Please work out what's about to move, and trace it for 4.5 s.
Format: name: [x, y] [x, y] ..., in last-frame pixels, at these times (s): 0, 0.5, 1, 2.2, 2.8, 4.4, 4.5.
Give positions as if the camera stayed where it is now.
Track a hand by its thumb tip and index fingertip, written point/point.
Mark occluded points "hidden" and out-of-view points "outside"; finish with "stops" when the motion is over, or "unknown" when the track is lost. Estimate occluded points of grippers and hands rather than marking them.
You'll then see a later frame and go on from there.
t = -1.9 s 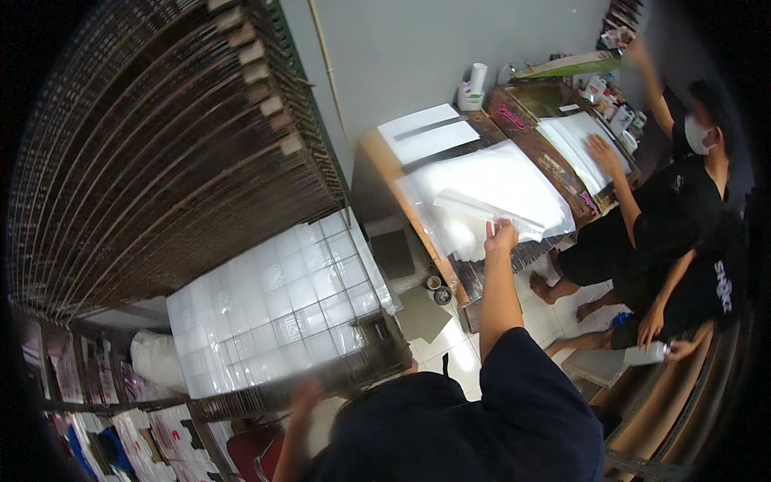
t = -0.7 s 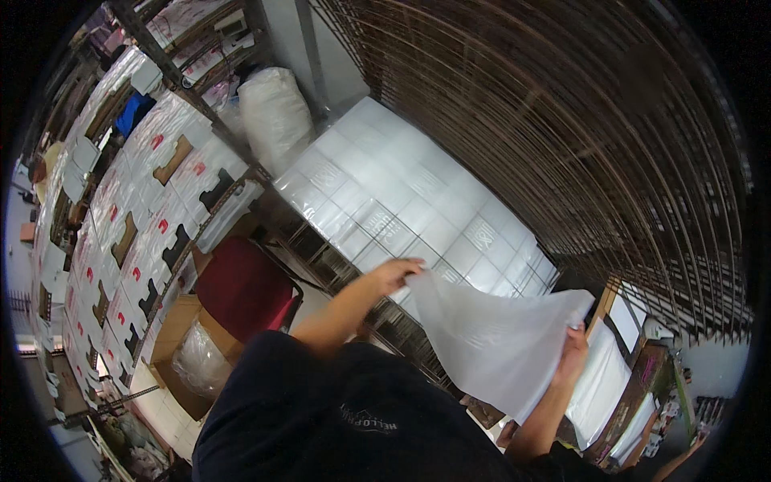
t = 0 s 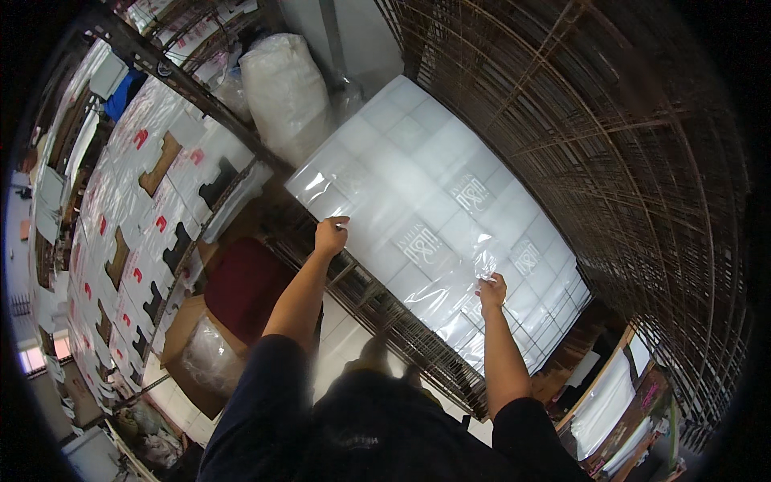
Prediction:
left hand: [341, 229]/[347, 219] [339, 229]/[342, 223] [334, 227]/[331, 212] [356, 303]/[355, 287] [384, 338]/[382, 331] [405, 358]/[405, 348] [403, 358]/[403, 348]
right hand: [480, 281]/[488, 274] [480, 283]/[488, 277] [477, 282]/[485, 277] [481, 335]/[489, 328] [541, 428]/[550, 429] [558, 436]/[558, 435] [562, 437]/[561, 435]

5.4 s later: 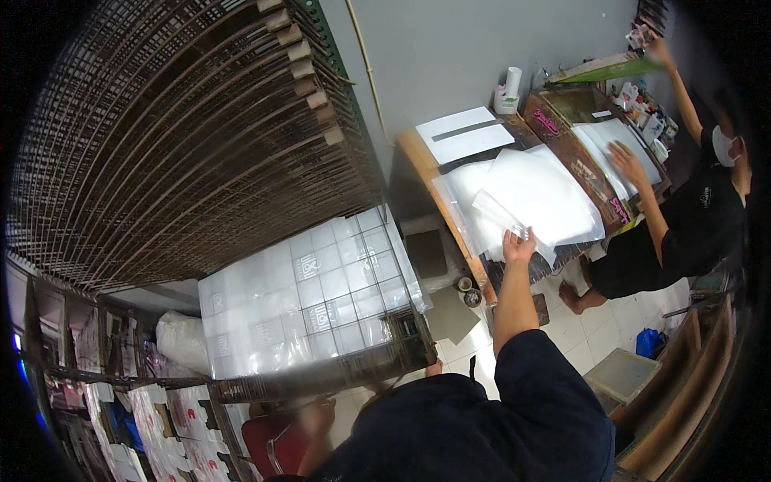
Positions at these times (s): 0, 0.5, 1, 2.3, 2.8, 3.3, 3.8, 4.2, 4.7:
translucent plastic bag with white logo: [516, 207] [511, 238] [451, 311] [285, 322] [317, 320] stops
left hand: [333, 402]/[326, 397] [388, 297]/[422, 307] [371, 297]/[414, 304] [279, 356]/[276, 347] [293, 355]/[292, 349] [292, 358]/[292, 351] [292, 360]/[292, 354] [292, 360]/[290, 354] [294, 372]/[290, 366]
right hand: [531, 232]/[523, 227] [540, 229]/[538, 220] [436, 281]/[427, 249] [361, 277]/[357, 271] [397, 295]/[400, 290] [395, 295]/[397, 289] [393, 297]/[394, 292] [391, 298]/[394, 293] [429, 334]/[436, 326]

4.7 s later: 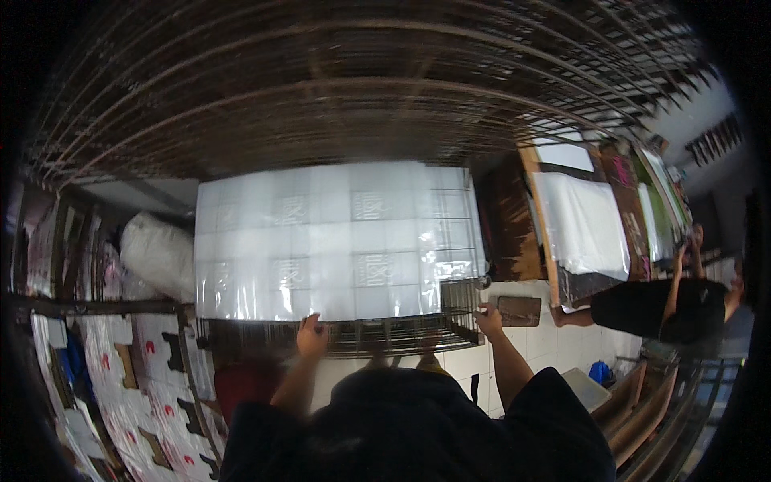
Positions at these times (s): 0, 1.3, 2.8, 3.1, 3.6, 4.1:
translucent plastic bag with white logo: hidden [601, 228] [470, 199] [457, 214] [441, 233] [436, 224]
left hand: [323, 325]/[319, 316] [363, 351]/[358, 341] [433, 209]/[426, 200] [424, 278]/[412, 267] [408, 291]/[400, 286] [407, 285]/[398, 280]
right hand: [475, 313]/[481, 306] [614, 296]/[602, 272] [540, 201]/[538, 192] [510, 270]/[511, 265] [482, 285]/[487, 278] [480, 277]/[482, 269]

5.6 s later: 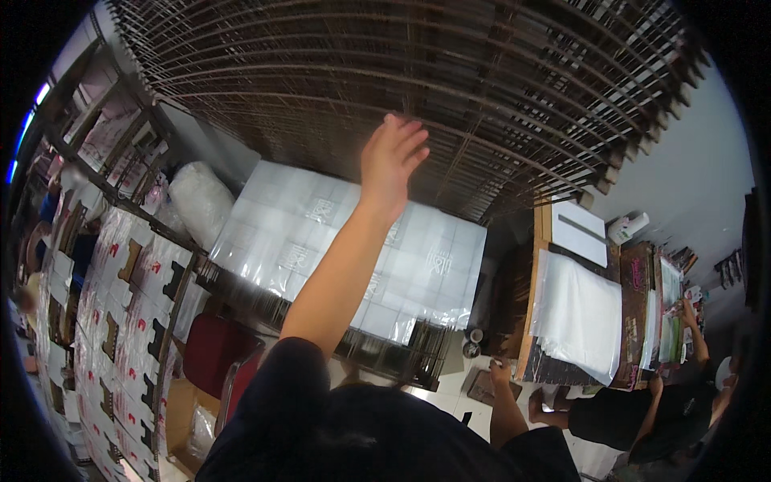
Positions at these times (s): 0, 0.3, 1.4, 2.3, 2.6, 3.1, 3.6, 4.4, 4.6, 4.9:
wire drying rack shelf: [385, 151] [364, 152] [354, 262] [338, 257] stops
translucent plastic bag with white logo: hidden hidden hidden [587, 326] [581, 347] [486, 337] [286, 246] [229, 208] [236, 195] [268, 196]
left hand: [389, 124]/[401, 123] [404, 134]/[412, 140] [348, 349]/[348, 356] [319, 378]/[307, 366] [314, 385]/[302, 375] [311, 364]/[304, 356] [302, 305]/[347, 316] [179, 216]/[179, 211] [188, 220]/[185, 223] [214, 266]/[213, 267]
right hand: [489, 361]/[492, 358] [486, 370]/[488, 367] [500, 401]/[499, 400] [571, 363]/[565, 343] [582, 335]/[584, 336] [498, 298]/[514, 254] [260, 242]/[261, 201] [278, 213]/[280, 196] [279, 208]/[284, 194] [310, 215]/[312, 206]

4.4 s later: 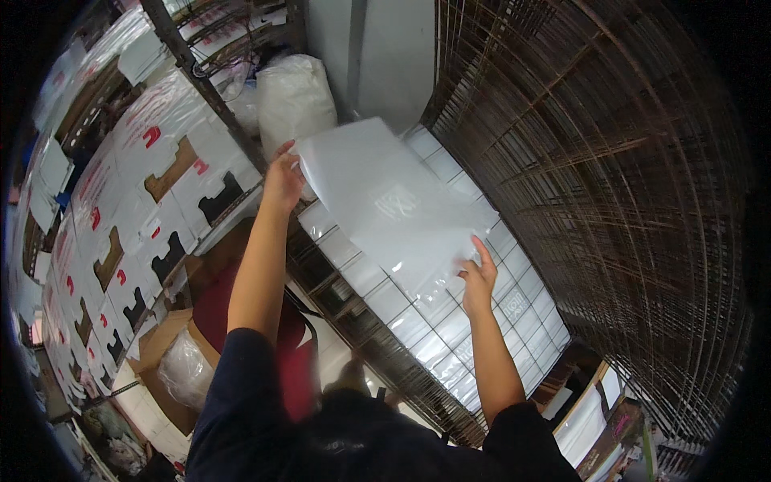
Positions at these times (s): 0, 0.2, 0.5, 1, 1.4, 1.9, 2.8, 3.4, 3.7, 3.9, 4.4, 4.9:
translucent plastic bag with white logo: [395, 202] [398, 176] [414, 180] [420, 179] [418, 178] [419, 177] stops
translucent plastic bag with white logo: hidden hidden hidden hidden hidden hidden hidden [601, 459] [601, 459] [565, 457] outside outside
left hand: [295, 156]/[293, 142] [299, 160]/[287, 153] [311, 244]/[302, 234] [300, 281]/[295, 273] [307, 294]/[303, 287] [308, 299]/[304, 291] [393, 380]/[391, 365] [394, 398]/[393, 388] [388, 403]/[388, 392] [388, 412]/[384, 401] [533, 477]/outside unknown
right hand: [464, 262]/[473, 237] [445, 230]/[456, 213] [447, 231]/[454, 221] [451, 233]/[458, 224] [450, 231]/[456, 221] [452, 232]/[458, 224] [499, 412]/[504, 406] [538, 473]/[542, 459] [540, 475]/[546, 456] [553, 458]/[551, 456] outside outside

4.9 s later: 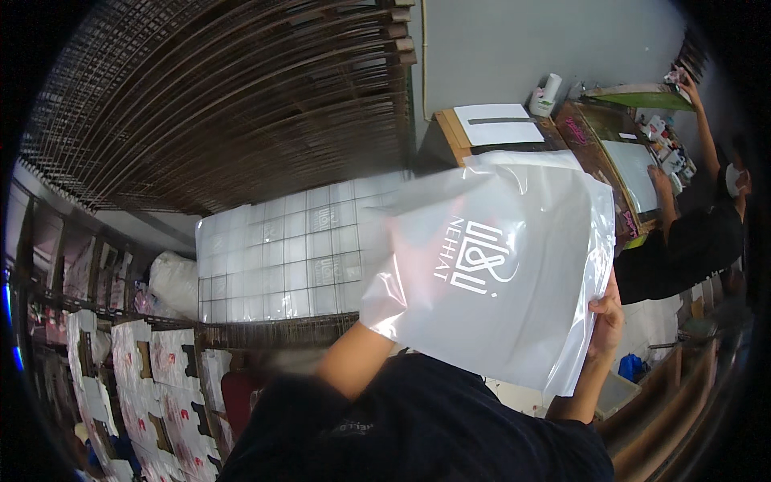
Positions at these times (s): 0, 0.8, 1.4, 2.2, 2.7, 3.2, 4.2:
translucent plastic bag with white logo: [488, 265] [384, 268] [323, 278] [205, 286] [228, 294] stops
right hand: [597, 308]/[593, 251] [531, 279]/[514, 220] [359, 243]/[349, 212] [250, 286]/[252, 280] [264, 296]/[268, 287] [260, 294]/[264, 285] [320, 285]/[325, 273]

